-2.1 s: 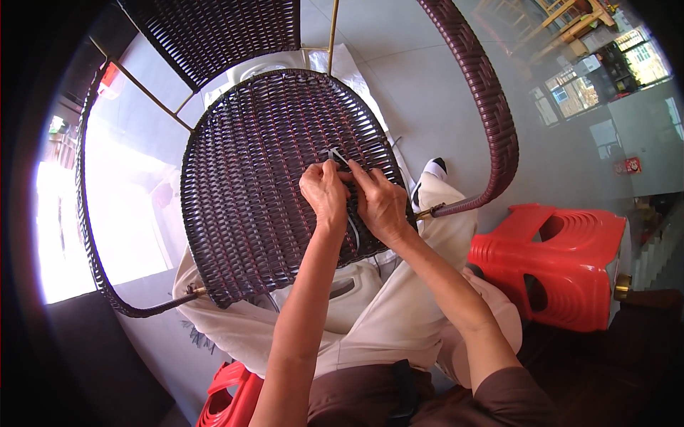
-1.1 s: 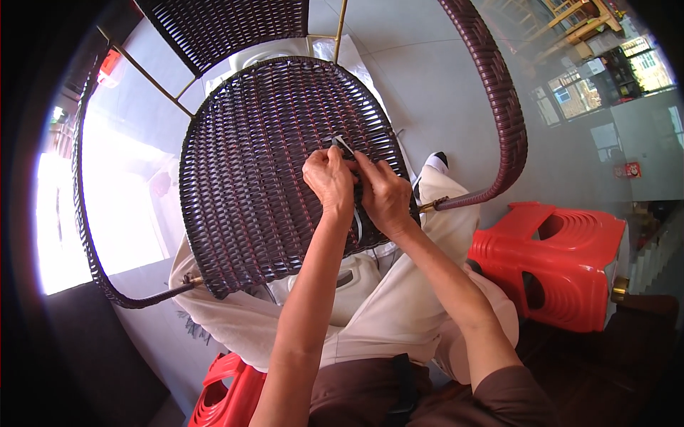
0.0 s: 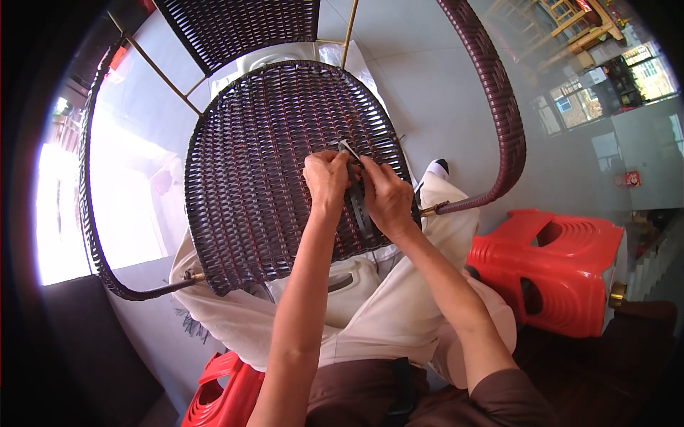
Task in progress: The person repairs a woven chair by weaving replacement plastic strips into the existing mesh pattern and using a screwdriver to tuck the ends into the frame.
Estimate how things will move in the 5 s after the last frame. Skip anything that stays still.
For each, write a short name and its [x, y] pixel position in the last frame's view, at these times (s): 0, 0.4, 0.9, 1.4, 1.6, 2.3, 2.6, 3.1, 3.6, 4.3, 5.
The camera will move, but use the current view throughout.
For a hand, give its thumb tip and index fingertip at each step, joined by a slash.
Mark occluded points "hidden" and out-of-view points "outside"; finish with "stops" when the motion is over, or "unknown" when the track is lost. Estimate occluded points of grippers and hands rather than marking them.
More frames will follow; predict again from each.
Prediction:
screwdriver with yellow and black handle: [357, 157] [367, 147] [358, 146] [358, 150] [357, 150] [357, 151] [357, 150] [358, 151] [349, 135] [328, 97] outside
dark plastic weaving strip: [358, 208] [369, 205] [360, 207] [360, 206] [358, 208] [357, 216] [359, 211] [360, 203] [342, 151] [334, 156] [335, 103]
left hand: [343, 152]/[350, 160] [347, 153]/[354, 159] [344, 153]/[352, 161] [347, 151]/[354, 161] [347, 152]/[341, 152] [345, 160]/[336, 139] [346, 157]/[332, 147] [343, 145]/[326, 138] [345, 159]/[328, 153] [337, 165]/[323, 158] [340, 157]/[325, 146]
right hand: [367, 172]/[364, 156] [381, 160]/[375, 148] [371, 154]/[365, 146] [370, 166]/[366, 149] [368, 167]/[365, 150] [371, 167]/[366, 152] [369, 167]/[366, 152] [371, 167]/[367, 153] [347, 138]/[349, 128] [326, 108]/[333, 104] outside

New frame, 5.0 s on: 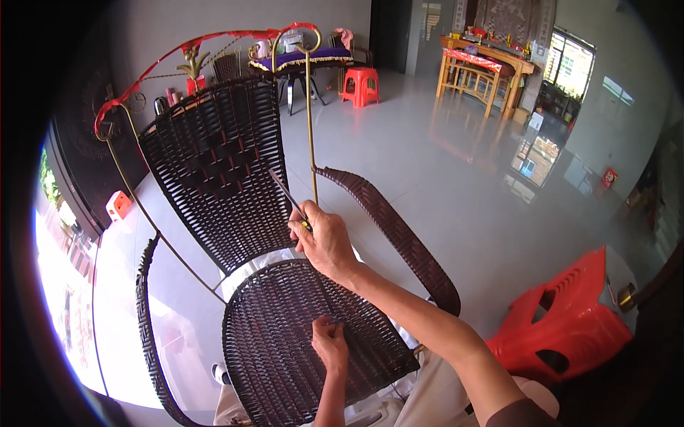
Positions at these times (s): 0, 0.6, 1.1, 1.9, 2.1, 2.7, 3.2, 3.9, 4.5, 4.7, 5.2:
screwdriver with yellow and black handle: [297, 208] [292, 174] [287, 180] [316, 193] [322, 196] [349, 316] [346, 313] [347, 315] [344, 317] stops
dark plastic weaving strip: [324, 294] [314, 273] [313, 276] [294, 255] [289, 269] [338, 358] [340, 362] [341, 360] [343, 352] [343, 340] [221, 266]
left hand: [340, 326]/[327, 320] [334, 319]/[324, 313] [332, 312]/[326, 315] [301, 266]/[312, 268] [292, 290]/[307, 294] [319, 371]/[333, 376] [323, 379]/[335, 384] [326, 380]/[338, 385] [319, 347]/[329, 353] [311, 319]/[320, 321] [218, 278]/[227, 274]
right hand: [291, 222]/[296, 222] [279, 189]/[284, 189] [274, 199]/[279, 199] [272, 185]/[274, 189] [293, 207]/[300, 210] [356, 325]/[351, 311] [358, 320]/[350, 311] [356, 323]/[352, 315] [354, 329]/[348, 316] [354, 329]/[351, 316] [349, 332]/[346, 318]

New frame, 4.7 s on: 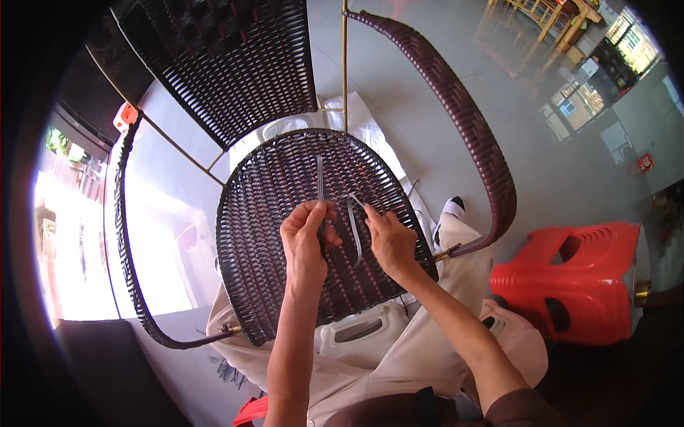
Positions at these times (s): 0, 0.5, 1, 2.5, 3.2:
dark plastic weaving strip: [356, 237] [203, 138] [209, 150] [347, 193] [357, 231]
left hand: [319, 205]/[330, 208] [198, 155]/[211, 147] [198, 164]/[215, 165] [345, 197]/[352, 204] [341, 202]/[351, 209]

